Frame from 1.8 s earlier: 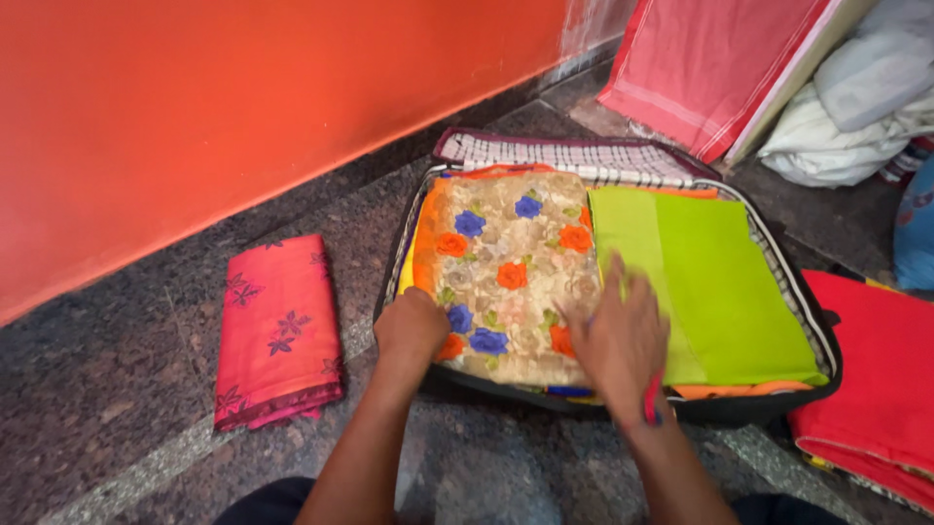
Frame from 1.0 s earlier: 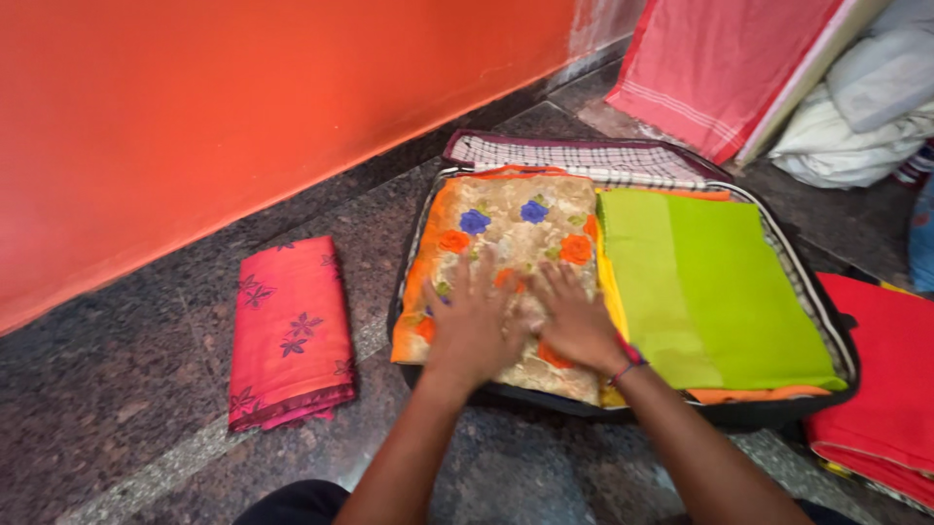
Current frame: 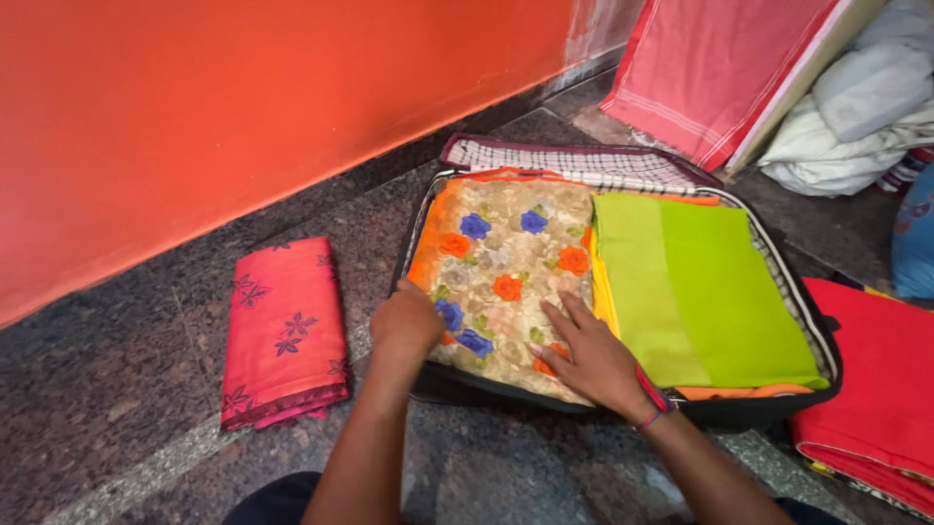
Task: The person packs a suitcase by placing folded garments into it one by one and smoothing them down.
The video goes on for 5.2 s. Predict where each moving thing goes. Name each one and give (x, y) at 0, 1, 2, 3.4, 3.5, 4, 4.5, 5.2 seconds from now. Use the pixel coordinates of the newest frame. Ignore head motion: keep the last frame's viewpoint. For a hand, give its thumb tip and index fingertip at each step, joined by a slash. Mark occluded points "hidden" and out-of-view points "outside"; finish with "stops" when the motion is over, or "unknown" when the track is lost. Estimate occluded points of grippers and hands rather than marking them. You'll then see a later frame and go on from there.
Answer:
beige floral saree with orange border: (504, 284) (568, 296) (471, 251) (502, 276) (503, 280) (503, 263) (507, 274) (503, 261)
left hand: (437, 312)/(403, 294) (435, 222)/(440, 210) (525, 298)/(531, 283) (500, 367)/(485, 266) (503, 369)/(488, 267) (492, 368)/(484, 276) (459, 335)/(454, 292) (645, 343)/(623, 308)
right hand: (534, 350)/(545, 300) (673, 328)/(659, 280) (548, 267)/(547, 277) (435, 223)/(450, 195) (439, 222)/(452, 190) (492, 306)/(497, 253) (561, 389)/(561, 373) (680, 350)/(686, 335)

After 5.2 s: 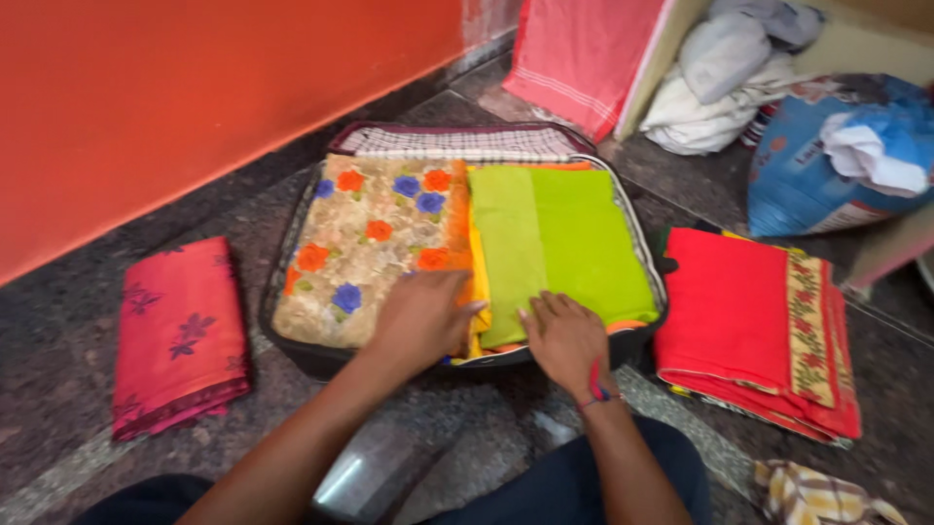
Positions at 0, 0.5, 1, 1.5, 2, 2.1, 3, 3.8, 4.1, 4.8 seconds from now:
red saree with gold floral border: (756, 330) (756, 330) (756, 330) (742, 334) (762, 338) (761, 338) (756, 337) (876, 366) (844, 359) (484, 272)
left hand: (479, 310)/(463, 281) (597, 306)/(585, 262) (661, 320)/(682, 281) (678, 342)/(637, 322) (732, 326)/(717, 321) (743, 320)/(722, 312) (729, 322)/(714, 331) (702, 326)/(772, 368) (635, 358)/(738, 365) (252, 324)/(264, 283)
right hand: (524, 314)/(535, 301) (623, 317)/(627, 300) (748, 334)/(747, 323) (783, 349)/(779, 343) (777, 377)/(705, 376) (776, 376)/(690, 356) (744, 357)/(704, 351) (906, 359)/(893, 334) outside/(900, 372) (616, 182)/(597, 189)

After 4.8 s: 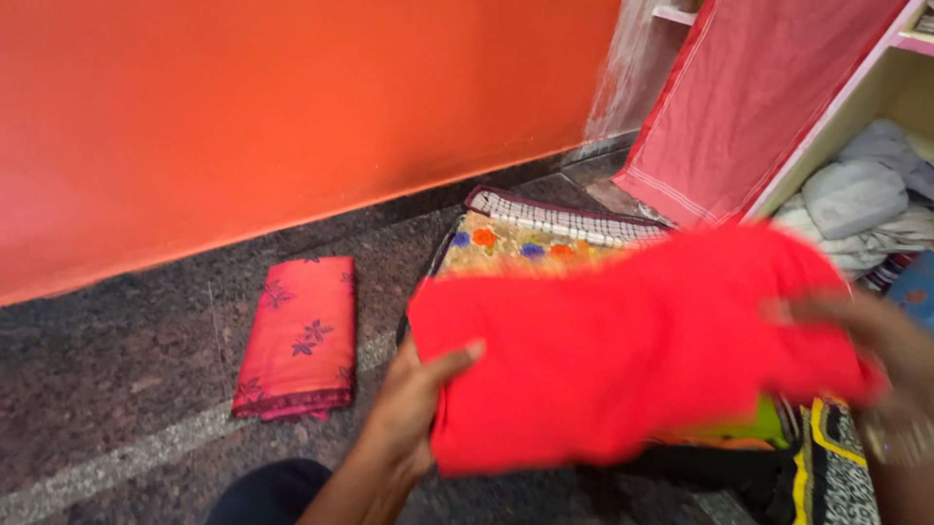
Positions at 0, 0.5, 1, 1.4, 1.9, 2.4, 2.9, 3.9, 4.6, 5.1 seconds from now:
red saree with gold floral border: (635, 350) (499, 272) (500, 271) (494, 269) (506, 296) (505, 294) (506, 296) (514, 293) (599, 318) (609, 316)
left hand: (478, 346)/(477, 312) (507, 321)/(466, 314) (429, 295)/(436, 299) (432, 305)/(446, 311) (417, 307)/(389, 309) (413, 288)/(412, 283) (429, 288)/(440, 288) (407, 282)/(429, 278) (505, 364)/(501, 321) (507, 360)/(499, 317)
right hand: (797, 298)/(765, 299) (589, 274)/(585, 283) (541, 310)/(562, 317) (535, 311)/(574, 284) (549, 343)/(615, 311) (435, 330)/(450, 280) (509, 291)/(497, 305) (467, 337)/(481, 291) (750, 389)/(737, 375) (814, 396)/(865, 402)

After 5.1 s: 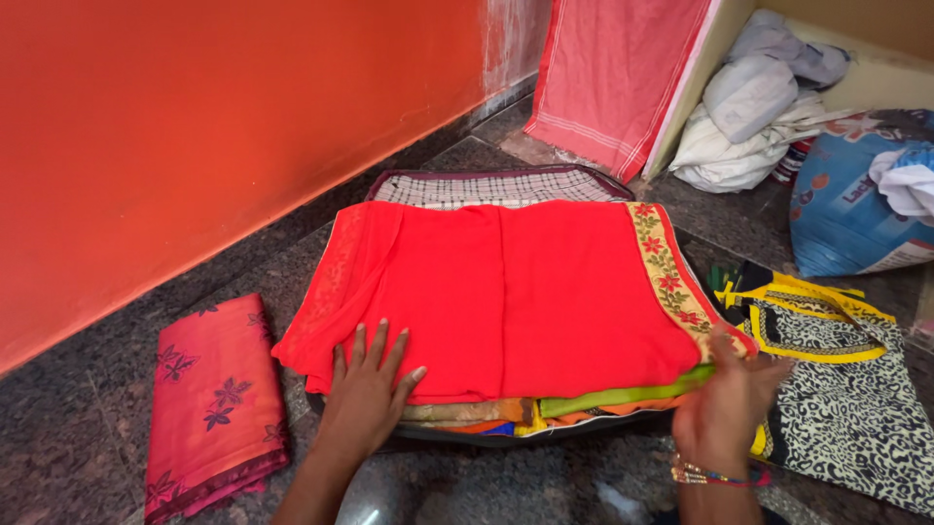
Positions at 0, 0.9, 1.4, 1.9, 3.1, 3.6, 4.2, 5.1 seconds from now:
red saree with gold floral border: (511, 300) (498, 313) (505, 313) (498, 306) (508, 314) (478, 312) stops
left hand: (421, 374)/(403, 327) (418, 269)/(377, 234) (435, 237)/(399, 199) (428, 249)/(396, 224) (293, 347)/(284, 339) (309, 347)/(298, 335) (263, 319)/(273, 318) (314, 319)/(315, 310)
right hand: (722, 330)/(770, 322) (595, 253)/(615, 219) (593, 255)/(617, 223) (592, 253)/(615, 222) (527, 361)/(533, 325) (380, 397)/(386, 356) (354, 387)/(352, 346) (379, 332)/(388, 328)

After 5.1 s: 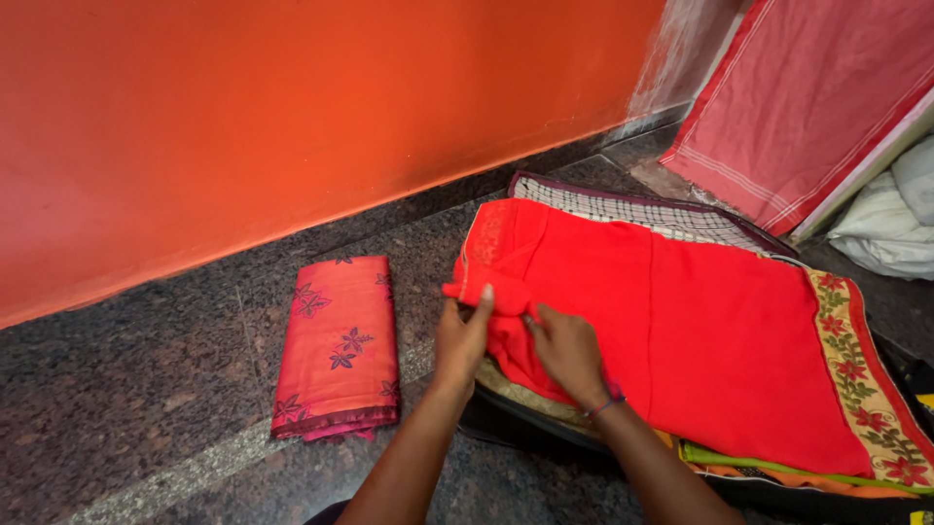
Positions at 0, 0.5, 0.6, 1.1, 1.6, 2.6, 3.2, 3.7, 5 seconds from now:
red saree with gold floral border: (657, 332) (660, 333) (656, 327) (674, 334) (666, 326) (677, 332) (672, 332) (668, 338) (662, 346)
left hand: (487, 291)/(481, 284) (481, 279)/(474, 282) (479, 279)/(475, 281) (543, 323)/(520, 279) (545, 356)/(526, 310) (534, 340)/(510, 307) (541, 344)/(509, 307) (539, 347)/(509, 303) (516, 219)/(492, 203)
right hand: (531, 321)/(537, 320) (486, 341)/(520, 268) (475, 324)/(517, 252) (555, 249)/(559, 252) (858, 383)/(823, 361) (744, 376)/(764, 312) (858, 258)/(895, 232) (742, 373)/(776, 341) (753, 412)/(797, 390)

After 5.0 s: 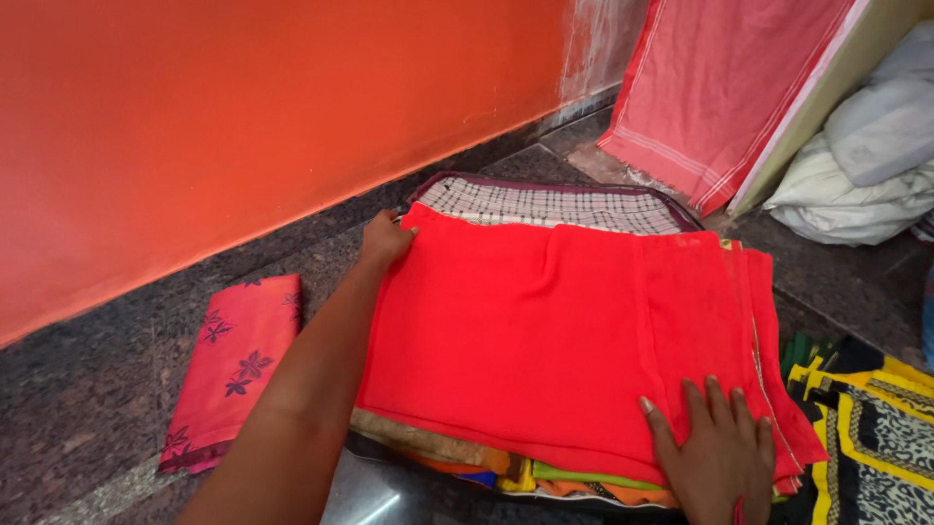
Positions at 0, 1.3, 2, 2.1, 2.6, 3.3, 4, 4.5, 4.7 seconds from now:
red saree with gold floral border: (562, 347) (555, 344) (552, 336) (552, 337) (542, 333) (534, 331) (541, 337) (551, 340) (548, 346)
left hand: (415, 229)/(393, 216) (489, 294)/(461, 243) (492, 292)/(461, 241) (492, 293)/(461, 243) (487, 295)/(460, 243) (488, 294)/(457, 243) (388, 363)/(356, 319) (368, 370)/(351, 334) (368, 354)/(353, 332)
right hand: (645, 410)/(690, 381) (679, 281)/(711, 252) (608, 254)/(631, 254) (648, 243)/(660, 244) (608, 291)/(637, 255) (676, 403)/(702, 354) (650, 404)/(686, 357) (531, 436)/(552, 378) (549, 431)/(571, 379)

